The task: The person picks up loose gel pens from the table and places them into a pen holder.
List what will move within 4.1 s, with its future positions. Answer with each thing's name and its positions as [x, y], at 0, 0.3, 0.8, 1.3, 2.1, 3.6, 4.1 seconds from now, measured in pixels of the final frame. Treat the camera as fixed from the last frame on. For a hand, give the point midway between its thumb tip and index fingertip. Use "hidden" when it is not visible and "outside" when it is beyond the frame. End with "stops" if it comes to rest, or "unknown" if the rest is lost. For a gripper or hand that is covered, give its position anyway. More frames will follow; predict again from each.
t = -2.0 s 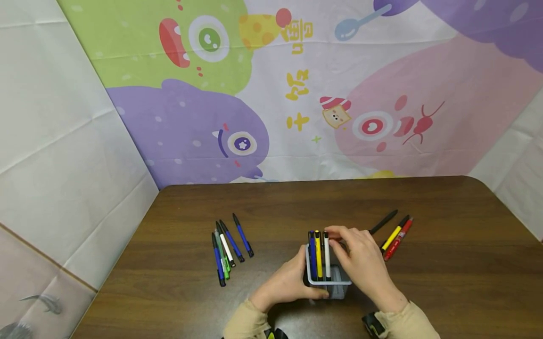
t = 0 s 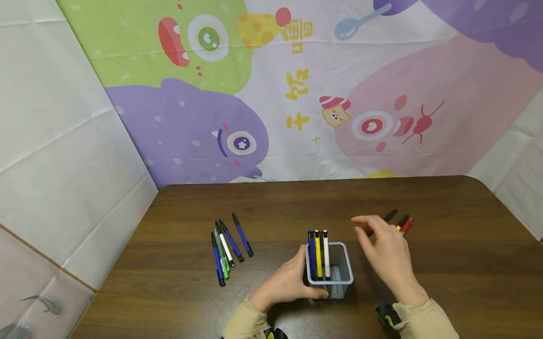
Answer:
red gel pen: [406, 228] [406, 228] [406, 228] [406, 228] [403, 241] [404, 244] [400, 241]
right hand: [348, 222] [362, 220] [375, 223] [380, 237] [381, 249] [380, 254] [375, 246]

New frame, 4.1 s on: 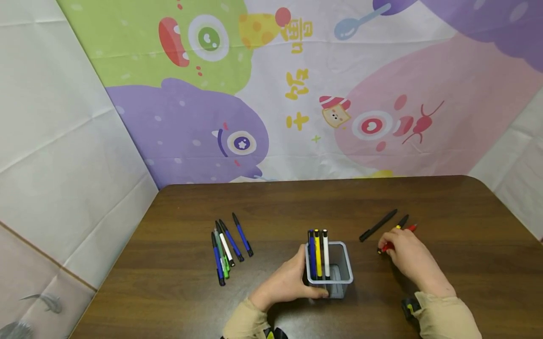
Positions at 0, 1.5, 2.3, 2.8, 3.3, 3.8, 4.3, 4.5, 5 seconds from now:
red gel pen: [399, 238] [390, 231] [385, 234] [376, 226] [373, 222] [354, 235] [340, 247] [337, 251] [333, 254]
right hand: [375, 246] [372, 226] [373, 214] [377, 206] [386, 203] [359, 210] [339, 218] [334, 223] [328, 225]

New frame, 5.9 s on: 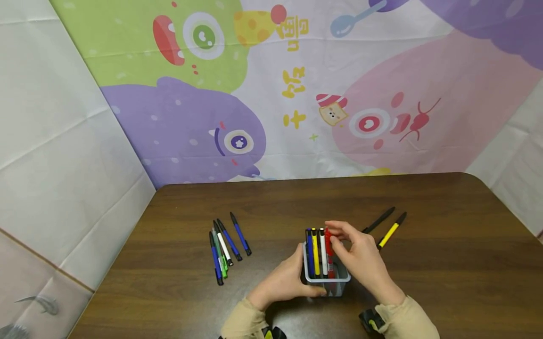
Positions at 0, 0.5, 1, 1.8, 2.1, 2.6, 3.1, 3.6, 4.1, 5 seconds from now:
right hand: [323, 227] [324, 226] [347, 222] [357, 228] [360, 230] [362, 237] [368, 242] [375, 246] [375, 247] [380, 248]

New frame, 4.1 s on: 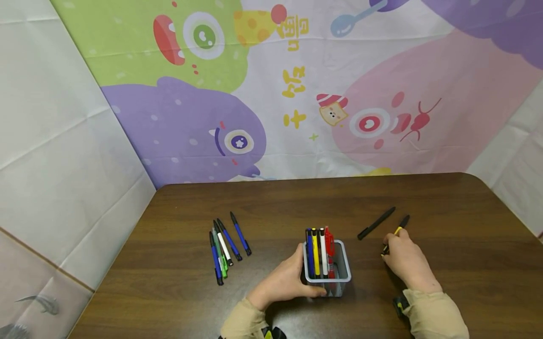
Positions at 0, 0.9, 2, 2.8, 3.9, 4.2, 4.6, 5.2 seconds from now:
yellow pen with black grip: [396, 234] [398, 230] [398, 231] [394, 224] [387, 231] [380, 234] [377, 233] [372, 228]
right hand: [376, 247] [381, 248] [383, 232] [382, 222] [378, 210] [377, 206] stops

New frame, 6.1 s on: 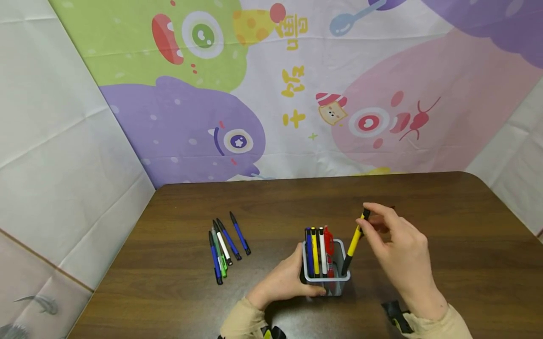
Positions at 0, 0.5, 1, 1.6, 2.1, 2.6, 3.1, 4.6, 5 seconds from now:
yellow pen with black grip: [355, 242] [345, 249] [342, 255] [340, 258] [339, 259] [337, 256] stops
right hand: [353, 211] [337, 221] [334, 228] [330, 233] [331, 234] [333, 233] [343, 227] [353, 233] [353, 234]

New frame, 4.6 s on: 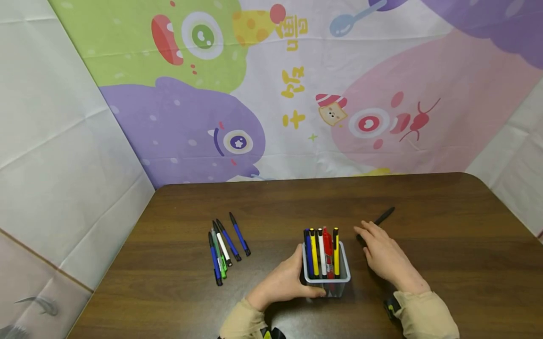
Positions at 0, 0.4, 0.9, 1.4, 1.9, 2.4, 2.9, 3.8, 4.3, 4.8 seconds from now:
black pen: [380, 219] [380, 219] [380, 219] [380, 221] [380, 221] [380, 221] [379, 227] [366, 246] [357, 246] hidden
right hand: [353, 234] [353, 235] [356, 233] [356, 235] [357, 234] [356, 233] [355, 229] [345, 217] [342, 212] [348, 211]

